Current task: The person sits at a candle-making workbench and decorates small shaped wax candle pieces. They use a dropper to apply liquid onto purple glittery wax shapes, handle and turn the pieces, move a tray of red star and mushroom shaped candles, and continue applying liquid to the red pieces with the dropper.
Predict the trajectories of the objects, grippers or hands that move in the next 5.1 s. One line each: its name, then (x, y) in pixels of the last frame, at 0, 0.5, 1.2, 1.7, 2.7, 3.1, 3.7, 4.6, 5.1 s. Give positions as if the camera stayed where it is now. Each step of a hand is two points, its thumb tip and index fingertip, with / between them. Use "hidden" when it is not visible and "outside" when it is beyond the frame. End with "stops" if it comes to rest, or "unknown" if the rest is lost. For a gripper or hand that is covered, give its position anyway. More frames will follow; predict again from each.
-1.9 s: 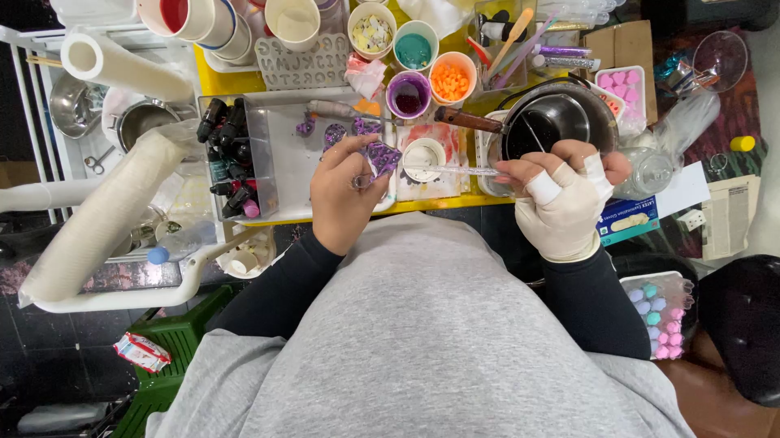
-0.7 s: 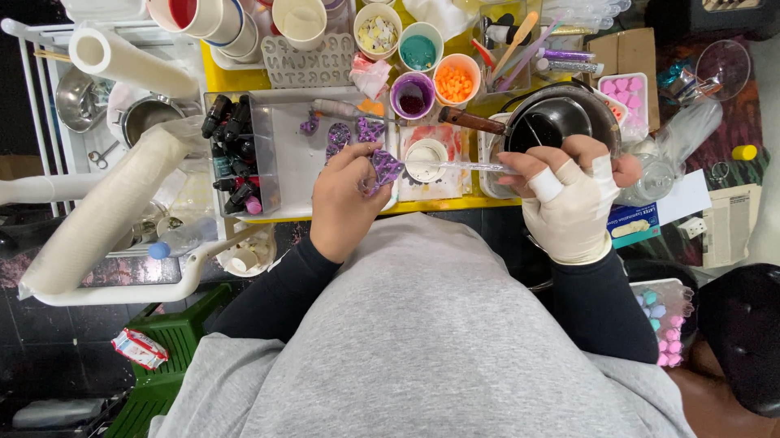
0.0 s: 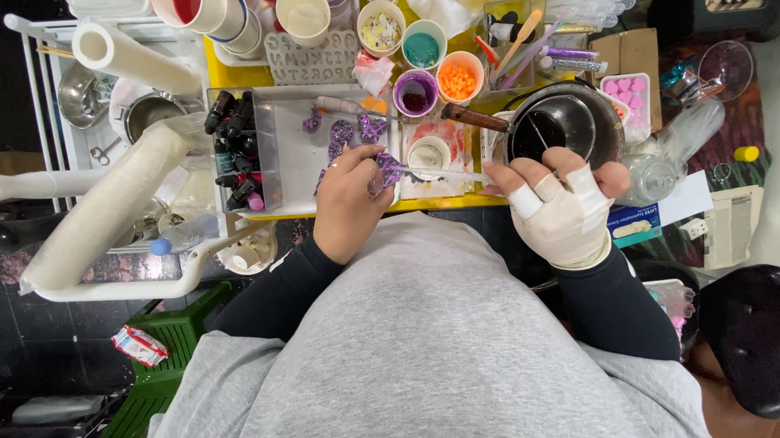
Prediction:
clear plastic dropper: (461, 175) (455, 180) (443, 164) (458, 165) (464, 177) (485, 162) (484, 163) (492, 178) (459, 182)
purple glitter wax heart: (389, 169) (382, 171) (347, 181) hidden hidden (299, 157) stops
small purple glitter wax figure: (312, 120) (312, 120) (312, 120) (312, 120) (309, 114) (349, 144) (391, 173) (407, 187) (402, 194)
left hand: (390, 189)/(371, 187) (384, 187)/(367, 185) (348, 196)/(327, 193) (293, 152)/(296, 145) (315, 123)/(301, 119) (364, 149)/(341, 151) (401, 184)/(367, 182) (405, 199)/(383, 188) (397, 206)/(394, 189)
right hand: (516, 184)/(503, 157) (499, 189)/(524, 147) (479, 167)/(474, 162) (476, 174)/(482, 161) (484, 189)/(495, 179) (503, 178)/(515, 166) (500, 179)/(514, 165) (530, 177)/(539, 166) (512, 179)/(495, 168)

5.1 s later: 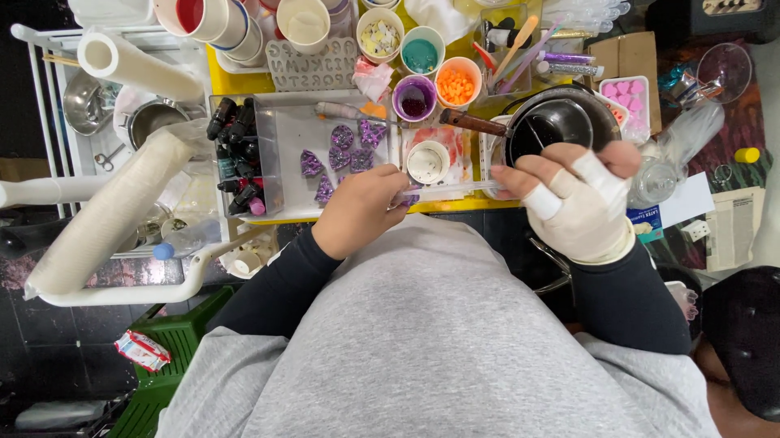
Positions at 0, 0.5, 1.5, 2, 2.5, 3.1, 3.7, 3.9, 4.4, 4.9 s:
clear plastic dropper: (467, 186) (450, 184) (446, 183) (483, 176) (480, 173) (475, 178) (471, 178) (476, 176) (472, 176) (469, 177)
small purple glitter wax figure: (409, 198) (411, 203) (415, 196) (410, 179) (408, 168) (404, 167) (396, 164) stops
left hand: (404, 210)/(401, 194) (410, 218)/(400, 202) (410, 208)/(407, 193) (409, 193)/(392, 188) (404, 184)/(383, 184) (402, 185)/(382, 189) (395, 183)/(372, 187) stops
right hand: (519, 182)/(502, 172) (487, 178)/(481, 166) (474, 186)/(460, 162) (522, 173)/(531, 155) (523, 180)/(524, 172) (515, 172)/(516, 175) (505, 184)/(510, 176) (520, 172)/(521, 175) (508, 176)/(514, 173) (503, 176)/(508, 177)

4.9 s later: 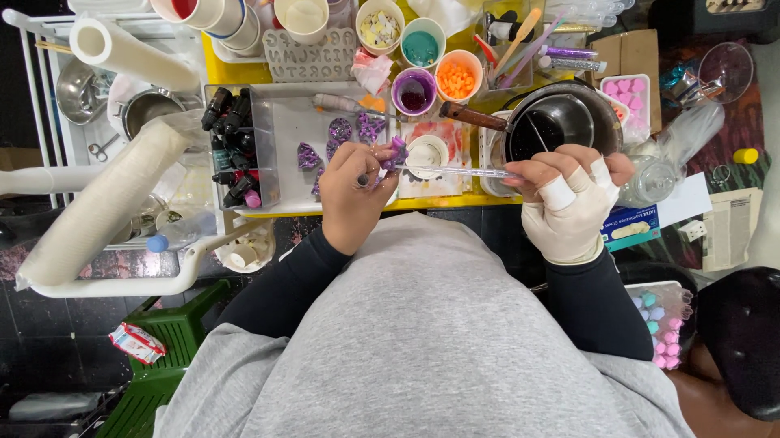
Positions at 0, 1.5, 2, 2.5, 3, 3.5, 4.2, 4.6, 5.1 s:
clear plastic dropper: (473, 172) (481, 166) (481, 164) (481, 163) (483, 169) (496, 163) (492, 169) stops
right hand: (507, 172)/(512, 172) (515, 168)/(522, 170) (524, 166)/(525, 170) (523, 166)/(524, 172) (514, 173)/(524, 173) (519, 179)/(530, 171) (531, 169)/(535, 173) (528, 169)/(532, 172) (535, 172)/(535, 176)

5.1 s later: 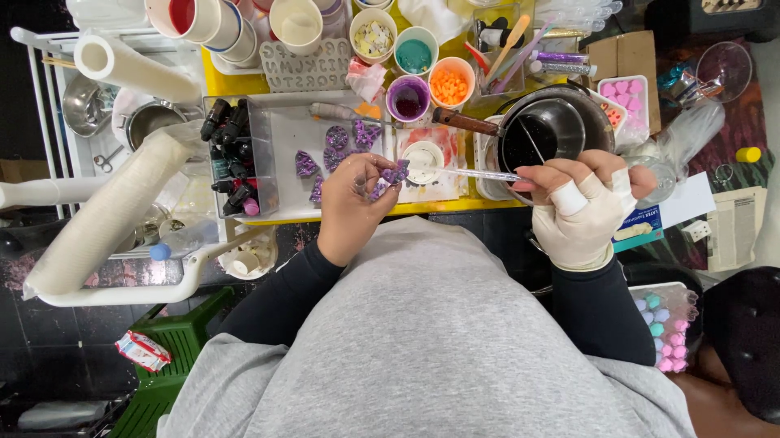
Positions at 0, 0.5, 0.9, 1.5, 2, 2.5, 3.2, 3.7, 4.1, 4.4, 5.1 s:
clear plastic dropper: (485, 174) (483, 178) (460, 186) (481, 164) (473, 169) (475, 178) (488, 153) (473, 190) (456, 185) (456, 173) (456, 173)
small purple glitter wax figure: (392, 175) (391, 175) (392, 173) (375, 175) (308, 161) (308, 135) (316, 141) stops
left hand: (394, 187)/(366, 189) (394, 186)/(366, 189) (394, 186)/(366, 188) (382, 182)/(353, 188) (315, 169)/(297, 180) (312, 148)/(300, 145) (339, 165)/(320, 177) (360, 173)/(356, 167) (355, 164)/(357, 160) (335, 166)/(336, 162) (298, 196)/(300, 191)
right hand: (527, 177)/(527, 180) (508, 183)/(518, 172) (516, 182)/(503, 181) (500, 175)/(512, 171) (492, 182)/(506, 169) (495, 193)/(511, 181) (526, 172)/(537, 165) (479, 228)/(488, 231) (458, 223)/(454, 213) (445, 218)/(447, 202) (389, 217)/(388, 178)

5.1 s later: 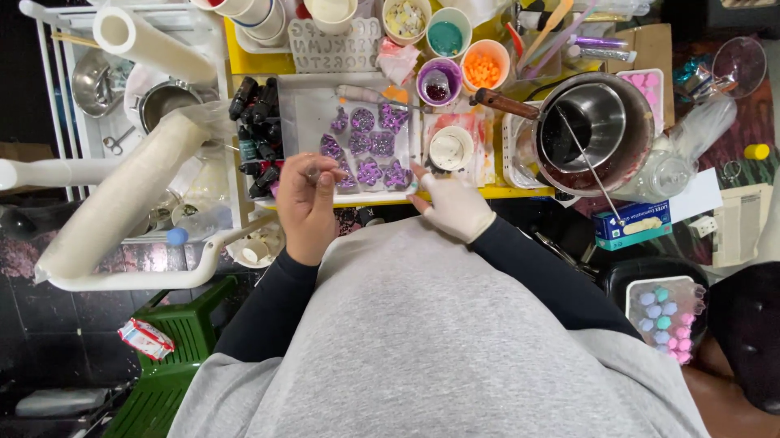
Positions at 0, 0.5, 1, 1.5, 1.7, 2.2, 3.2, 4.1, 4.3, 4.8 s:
small white paper cup: (450, 148) (450, 148) (450, 148) (479, 196) (486, 201) (446, 169) stops
small white tissue scrap: hidden hidden hidden hidden hidden hidden hidden (465, 166) (487, 176) (471, 184)
left hand: (329, 172)/(329, 167) (234, 191)/(239, 175) (320, 185)/(309, 173) (347, 176)/(337, 163) (355, 174)/(348, 160) (357, 178)/(351, 166) (365, 185)/(360, 171) (417, 182)/(425, 161) (437, 193)/(451, 164) (452, 195)/(454, 180)
right hand: (412, 199)/(412, 159) (388, 194)/(394, 166) (441, 185)/(452, 139) (468, 220)/(485, 169) (476, 223)/(491, 174) (444, 167)/(448, 132) (436, 130)/(448, 119) (472, 178)/(469, 163) (498, 182)/(500, 176) (472, 200)/(473, 177)

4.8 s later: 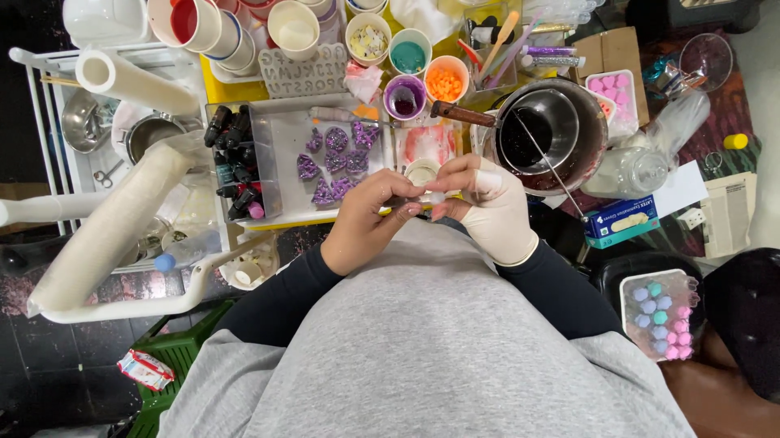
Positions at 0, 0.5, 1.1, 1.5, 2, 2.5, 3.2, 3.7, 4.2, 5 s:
small white tissue scrap: (433, 197) (419, 208) (433, 203) (441, 190) (447, 210) (457, 199) hidden hidden hidden hidden
left hand: (417, 209)/(417, 194) (410, 213)/(406, 205) (425, 208)/(424, 209) (433, 193)/(430, 188) (437, 213)/(428, 207) (437, 197)/(428, 187) (400, 182)/(403, 177) (401, 189)/(403, 184) (391, 184)/(390, 171) (304, 157)/(371, 136)
right hand: (434, 212)/(432, 190) (419, 217)/(435, 204) (438, 211)/(445, 205) (447, 196)/(447, 187) (449, 218)/(454, 197) (451, 210)/(449, 187) (598, 58)/(605, 45) (562, 56)/(579, 38) (590, 45)/(603, 39) (361, 250)/(330, 198)

